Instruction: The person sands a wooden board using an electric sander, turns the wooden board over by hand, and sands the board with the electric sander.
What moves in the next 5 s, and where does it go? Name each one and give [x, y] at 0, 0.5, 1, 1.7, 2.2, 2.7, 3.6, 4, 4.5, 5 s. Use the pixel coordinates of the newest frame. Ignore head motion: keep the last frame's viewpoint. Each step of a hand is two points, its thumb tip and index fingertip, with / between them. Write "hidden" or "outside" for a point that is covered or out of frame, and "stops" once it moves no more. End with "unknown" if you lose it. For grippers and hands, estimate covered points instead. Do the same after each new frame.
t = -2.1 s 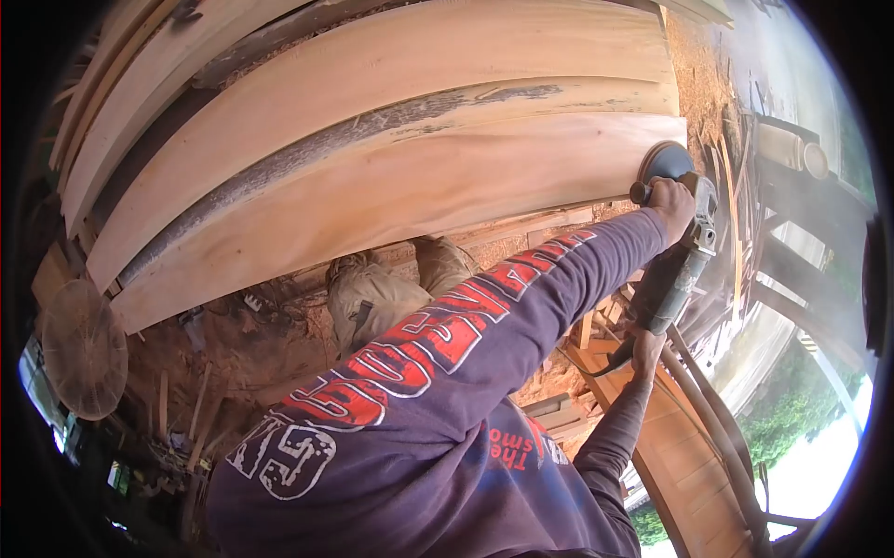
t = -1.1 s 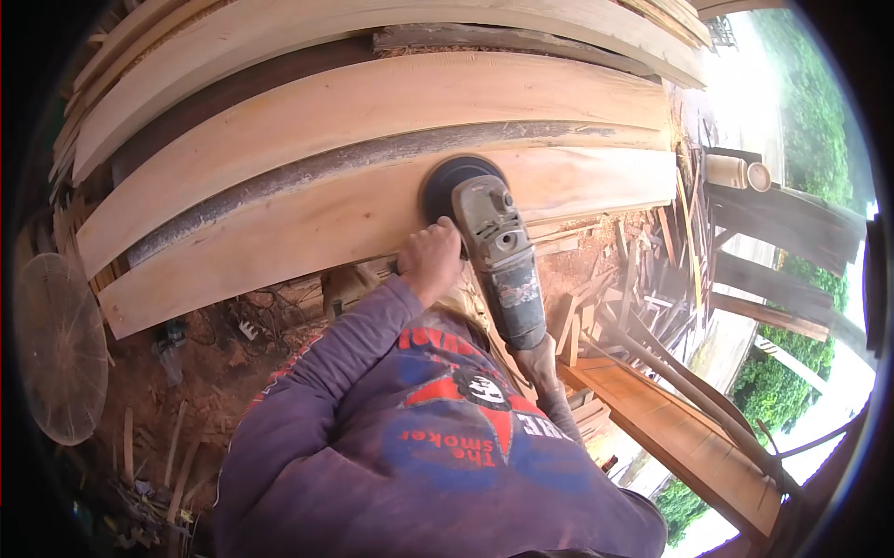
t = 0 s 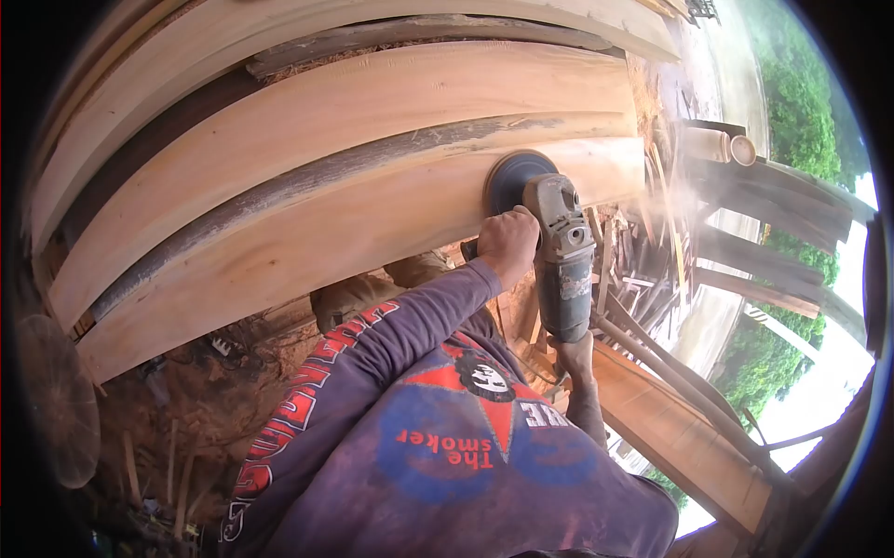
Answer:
electric disc sander: [560, 244] [562, 225] [371, 294] [196, 313] [197, 317] [201, 316] [278, 458] [300, 479] [317, 471] [312, 474]
long pale wooden board: [370, 223] [370, 223] [370, 223] [370, 223] [370, 223] [370, 223] [370, 223] [370, 223] [275, 264] [222, 223]
left hand: [514, 235]/[508, 226] [527, 201]/[524, 191] [314, 294]/[308, 277] [177, 342]/[178, 333] [180, 341]/[182, 333] [185, 335]/[186, 326] [215, 459]/[218, 445] [228, 321]/[212, 269] [223, 326]/[224, 272] [162, 257]/[172, 228]
right hand: [543, 334]/[550, 327] [534, 322]/[536, 320] [380, 393]/[390, 382] [263, 380]/[267, 358] [267, 374]/[269, 349] [252, 372]/[260, 319] [315, 447]/[300, 424] [315, 493]/[304, 471] [336, 489]/[323, 469] [331, 492]/[320, 473]

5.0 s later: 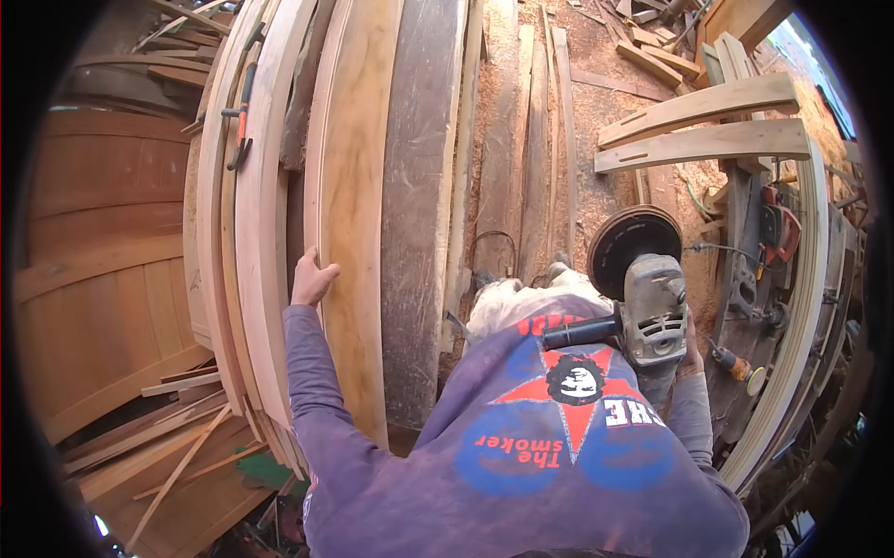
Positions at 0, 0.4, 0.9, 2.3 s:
electric disc sander: [651, 310] [629, 340] [613, 367] [686, 437]
long pale wooden board: [352, 202] [350, 180] [359, 174] [800, 318]
left hand: [341, 264]/[335, 248] [329, 224]/[319, 247] [322, 253]/[345, 261] [799, 348]/[782, 351]
right hand: [684, 304]/[656, 300] [664, 338]/[638, 330] [649, 358]/[625, 347] [694, 451]/[693, 432]

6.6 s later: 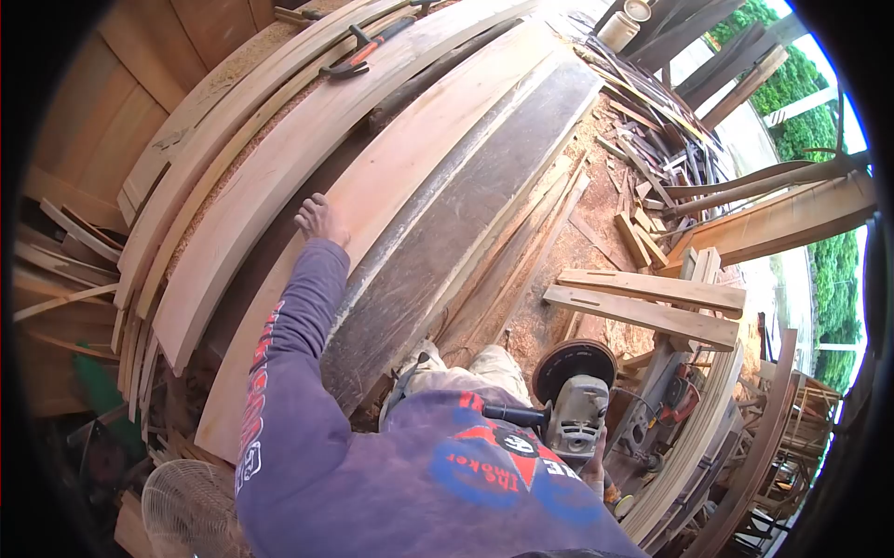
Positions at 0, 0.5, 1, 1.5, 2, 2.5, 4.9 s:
electric disc sander: hidden hidden [594, 289] [588, 294] [580, 312] [580, 312] hidden
long pale wooden board: [377, 181] [415, 211] [461, 202] [472, 205] [469, 205] [464, 207] [456, 223]
left hand: [339, 231]/[316, 203] [395, 250]/[374, 240] [439, 270]/[418, 264] [428, 287]/[421, 280] [421, 246]/[402, 256] [438, 214]/[415, 209] [528, 289]/[500, 290]

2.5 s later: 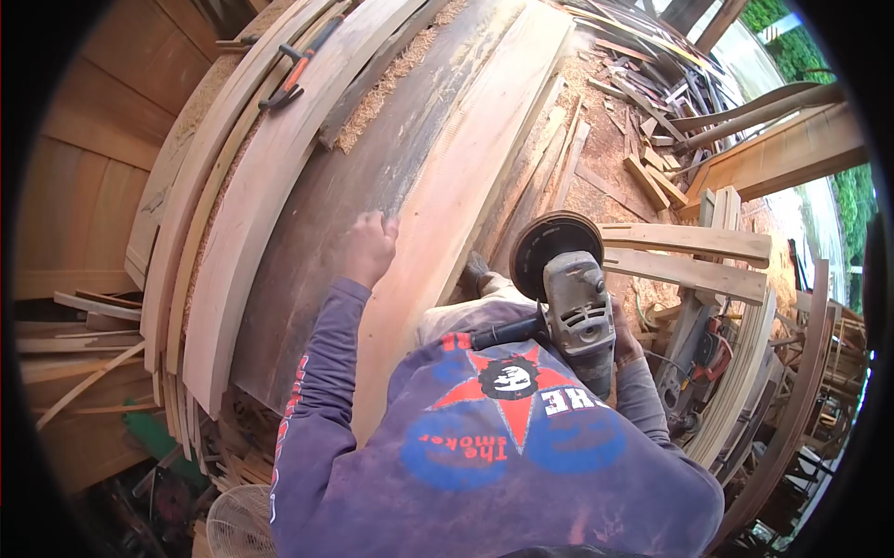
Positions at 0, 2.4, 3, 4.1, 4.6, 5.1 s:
electric disc sander: [576, 304] hidden [520, 243] [444, 291] [517, 128] [540, 62]
long pale wooden board: [447, 195] [481, 226] stops
left hand: [399, 231]/[378, 229] [506, 296]/[483, 294] [514, 288]/[503, 291] [433, 323]/[426, 329] [503, 148]/[496, 157] [526, 69]/[519, 75]

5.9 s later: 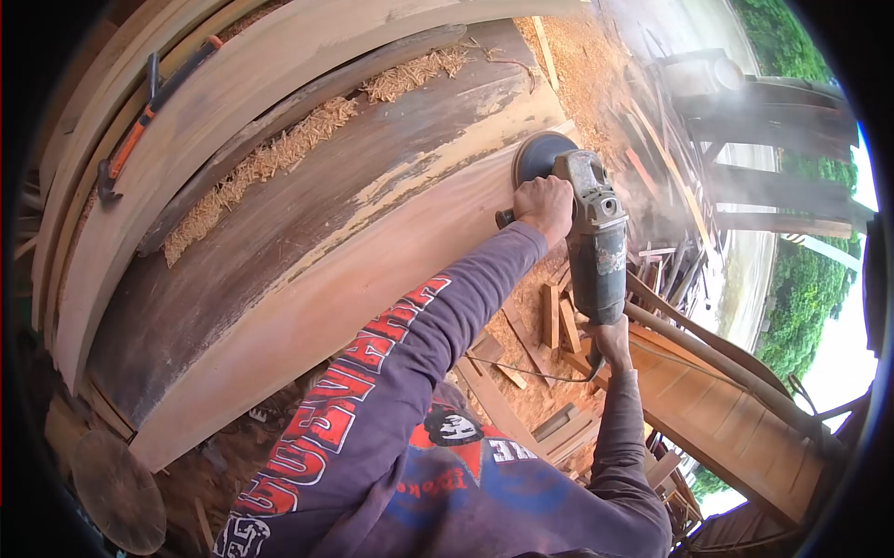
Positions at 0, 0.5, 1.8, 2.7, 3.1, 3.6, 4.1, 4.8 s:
electric disc sander: [592, 223] [622, 205] [322, 366] [545, 252] [600, 225] [622, 231] [582, 255] [399, 364]
left hand: [554, 210]/[552, 204] [595, 173]/[595, 176] [274, 350]/[272, 347] [493, 231]/[489, 229] [558, 201]/[555, 200] [594, 201]/[593, 200] [547, 223]/[546, 220] [347, 344]/[345, 339]
right hand: [586, 321]/[590, 320] [605, 302]/[608, 300] [365, 450]/[377, 438] [548, 352]/[555, 344] [594, 321]/[597, 314] [600, 323]/[603, 319] [553, 353]/[558, 350] [403, 443]/[414, 433]

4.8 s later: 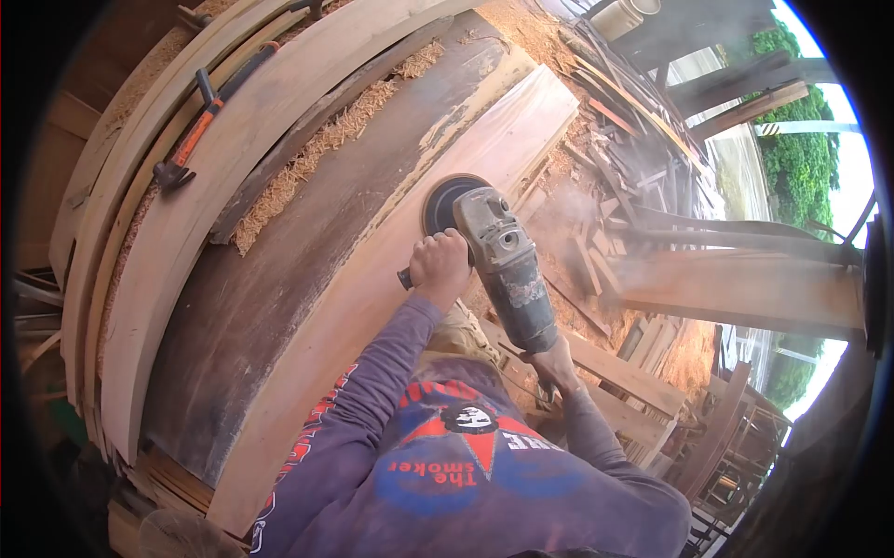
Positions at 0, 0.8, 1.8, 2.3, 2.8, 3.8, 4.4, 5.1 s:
electric disc sander: [500, 258] [563, 210] [602, 126] [548, 204] [459, 298] [581, 202] [550, 198] [385, 369]
left hand: [453, 245]/[449, 244] [523, 191]/[520, 191] [574, 113]/[572, 114] [507, 208]/[503, 204] [413, 311]/[407, 307] [544, 201]/[542, 200] [514, 205]/[510, 205] [346, 397]/[340, 394]
right hand: [524, 351]/[529, 341] [578, 300]/[584, 296] [624, 203]/[625, 204] [582, 287]/[585, 282] [517, 372]/[523, 360] [610, 281]/[611, 278] [592, 278]/[592, 271] [467, 422]/[474, 406]

